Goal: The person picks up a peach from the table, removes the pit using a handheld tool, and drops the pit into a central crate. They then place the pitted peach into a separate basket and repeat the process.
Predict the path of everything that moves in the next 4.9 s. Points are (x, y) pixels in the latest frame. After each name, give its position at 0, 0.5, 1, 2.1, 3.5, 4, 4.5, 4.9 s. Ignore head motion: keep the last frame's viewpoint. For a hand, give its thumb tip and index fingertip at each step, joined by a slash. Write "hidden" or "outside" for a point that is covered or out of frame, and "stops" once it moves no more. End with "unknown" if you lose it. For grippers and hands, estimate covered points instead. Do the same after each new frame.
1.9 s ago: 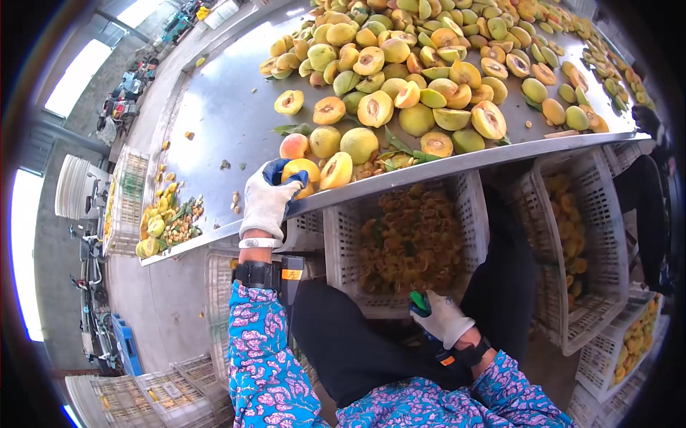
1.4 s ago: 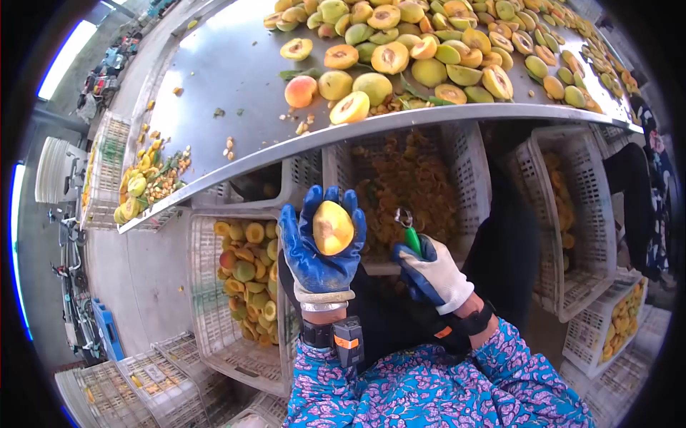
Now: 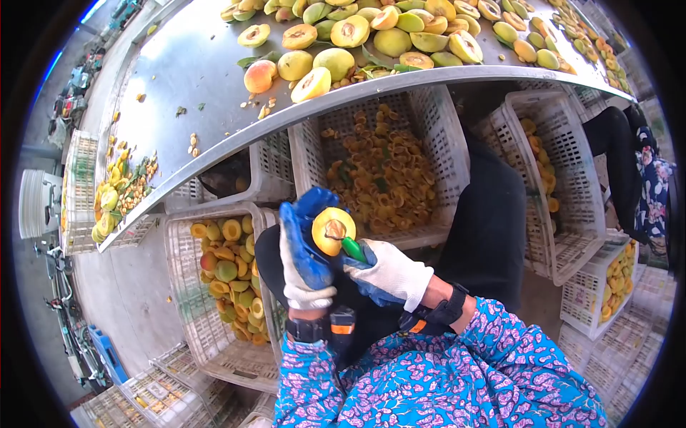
green-handled pitting tool: (350, 247) (360, 252) (363, 259) (396, 232) (336, 232) (323, 258) (338, 266) (341, 261)
yellow peach half: (333, 230) (341, 236) (345, 245) (236, 272) hidden hidden hidden hidden
red-blushed peach half: (260, 76) (260, 76) (260, 76) (260, 76) (289, 221) (302, 241) (324, 243) (325, 243)
left hand: (281, 209)/(320, 194) (322, 201)/(353, 212) (337, 205)/(363, 224) (190, 261)/(214, 245) (245, 210)/(271, 186) (261, 222)/(294, 210) (299, 213)/(331, 222) (292, 209)/(331, 212)
right hand: (343, 270)/(350, 272) (355, 273)/(360, 284) (364, 275)/(364, 296) (394, 245)/(405, 233) (334, 255)/(351, 239) (328, 274)/(342, 263) (334, 287)/(337, 300) (344, 270)/(339, 294)

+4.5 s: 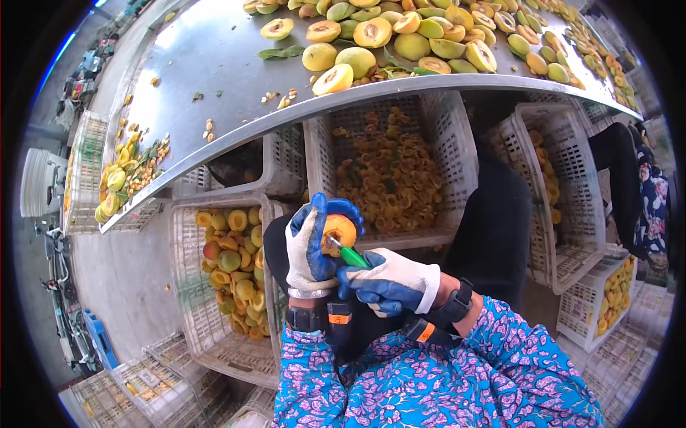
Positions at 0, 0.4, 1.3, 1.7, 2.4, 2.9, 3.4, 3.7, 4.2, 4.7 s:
green-handled pitting tool: (350, 256) (355, 250) (369, 253) (387, 238) (412, 215) (413, 223) (431, 229) (422, 225) (421, 225) (365, 237)
red-blushed peach half: (338, 233) (338, 233) (357, 239) (376, 227) (376, 211) (232, 258) hidden hidden hidden hidden
yellow peach half: (333, 80) (333, 80) (333, 80) (333, 80) (333, 80) (333, 80) (333, 80) (336, 75) (275, 91) (332, 218)
left hand: (317, 200)/(347, 212) (310, 196)/(347, 203) (355, 202)/(367, 219) (388, 193)/(387, 208) (370, 171)/(386, 190) (212, 236)/(223, 222) (334, 67)/(308, 61) (343, 82)/(324, 70) (258, 94)/(269, 76) (291, 205)/(325, 190)
right hand: (346, 276)/(347, 290) (357, 259)/(351, 283) (371, 267)/(368, 293) (389, 246)/(390, 265) (417, 225)/(412, 249) (410, 229)/(419, 228) (426, 240)/(434, 250) (420, 232)/(426, 239) (417, 239)/(423, 233) (360, 258)/(377, 243)

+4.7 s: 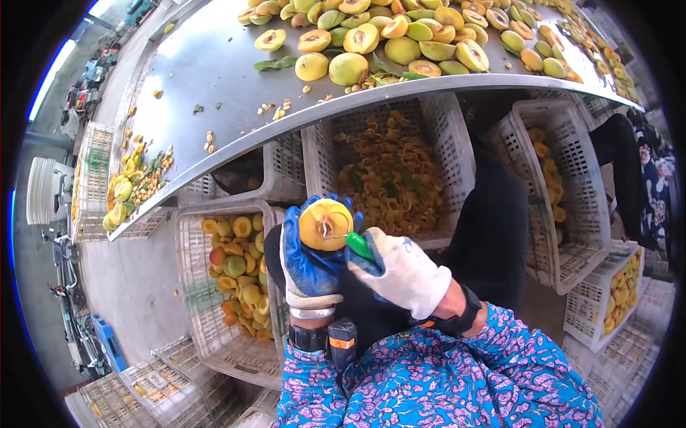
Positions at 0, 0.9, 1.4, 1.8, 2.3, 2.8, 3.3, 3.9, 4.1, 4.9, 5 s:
green-handled pitting tool: (357, 243) (350, 252) (348, 248) (347, 251) (353, 256) (360, 265) (364, 268) (374, 252) (402, 218) (420, 217) (414, 216)
yellow peach half: (325, 225) (331, 233) (331, 228) (330, 234) (341, 236) (349, 251) (353, 252) (335, 232) (334, 230) hidden hidden
left hand: (285, 214)/(317, 198) (303, 219)/(327, 199) (297, 211)/(324, 197) (299, 214)/(325, 204) (319, 212)/(340, 211) (337, 217)/(362, 228) (351, 222)/(367, 231) (308, 203)/(336, 202) (303, 200)/(332, 199) (324, 75)/(315, 45) (325, 77)/(323, 45)
right hand: (352, 263)/(369, 248) (347, 272)/(360, 258) (342, 267)/(357, 253) (343, 270)/(357, 258) (343, 277)/(349, 278) (355, 282)/(361, 298) (361, 283)/(362, 304) (387, 260)/(379, 291) (397, 233)/(387, 257) (413, 229)/(416, 232) (410, 228)/(412, 232)

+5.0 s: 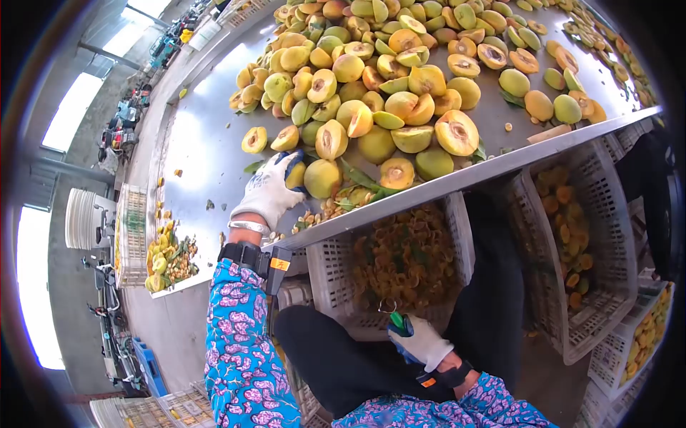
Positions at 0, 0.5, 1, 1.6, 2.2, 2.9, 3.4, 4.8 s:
green-handled pitting tool: (396, 318) (394, 315) (328, 346) (329, 347) (326, 365) (350, 353) (368, 343) (402, 326)
yellow peach half: (295, 174) (240, 254) (309, 331) (315, 335) (324, 349) (339, 347) (327, 322) hidden
yellow-green peach half: (323, 179) (323, 179) (323, 179) (323, 179) (323, 179) (323, 179) (323, 179) (273, 192)
left hand: (299, 193)/(294, 154) (207, 258)/(239, 228) (268, 319)/(304, 308) (281, 320)/(314, 321) (308, 323)/(330, 338) (335, 330)/(344, 347) (318, 308)/(328, 305) (256, 195)/(267, 177)
right hand: (389, 332)/(394, 332) (386, 328)/(393, 328) (329, 362)/(338, 348) (328, 362)/(340, 349) (326, 374)/(324, 390) (342, 375)/(335, 391) (369, 371)/(370, 365) (392, 337)/(403, 335)

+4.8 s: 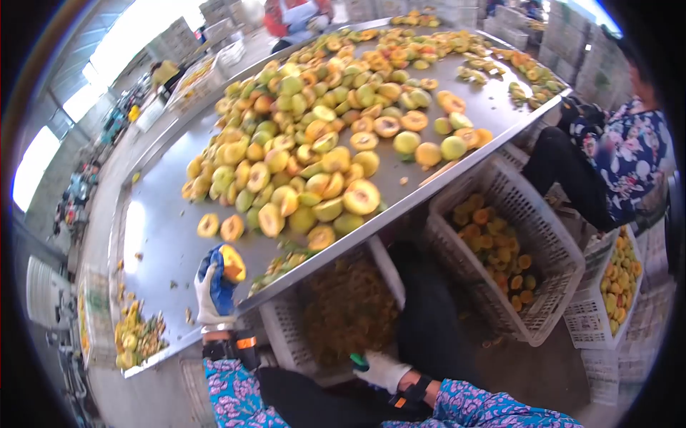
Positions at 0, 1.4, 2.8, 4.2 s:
green-handled pitting tool: (358, 361) (286, 373) (313, 388) (310, 384)
yellow-green peach half: (230, 263) (281, 382) (298, 380) (293, 375)
left hand: (219, 264)/(225, 251) (251, 375)/(272, 360) (274, 367)/(291, 362) (267, 367)/(286, 355)
right hand: (352, 371)/(362, 368) (290, 383)/(289, 372) (317, 402)/(317, 391) (312, 400)/(315, 393)

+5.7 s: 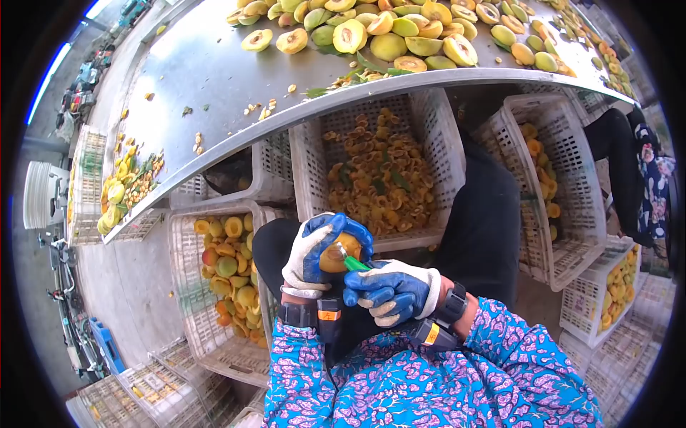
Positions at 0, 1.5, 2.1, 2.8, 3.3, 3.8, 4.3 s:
green-handled pitting tool: (353, 263) (392, 214) (398, 214) (407, 233) (402, 227) (385, 223) (341, 240)
yellow-green peach half: (340, 251) (384, 208) (222, 247) hidden hidden hidden hidden
yellow peach half: (292, 42) (292, 42) (292, 42) (294, 40) (253, 72) (313, 208) (323, 224)
left hand: (338, 218)/(358, 231) (371, 177)/(390, 185) (197, 226)/(215, 214) (296, 35)/(273, 29) (241, 54)/(262, 53) (273, 188)/(305, 173) (288, 195)/(322, 193)
right hand: (357, 274)/(353, 297) (398, 225)/(398, 239) (407, 233)/(416, 227) (407, 241)/(417, 238) (400, 237)/(411, 229) (380, 243)/(394, 233) (337, 260)/(352, 248)

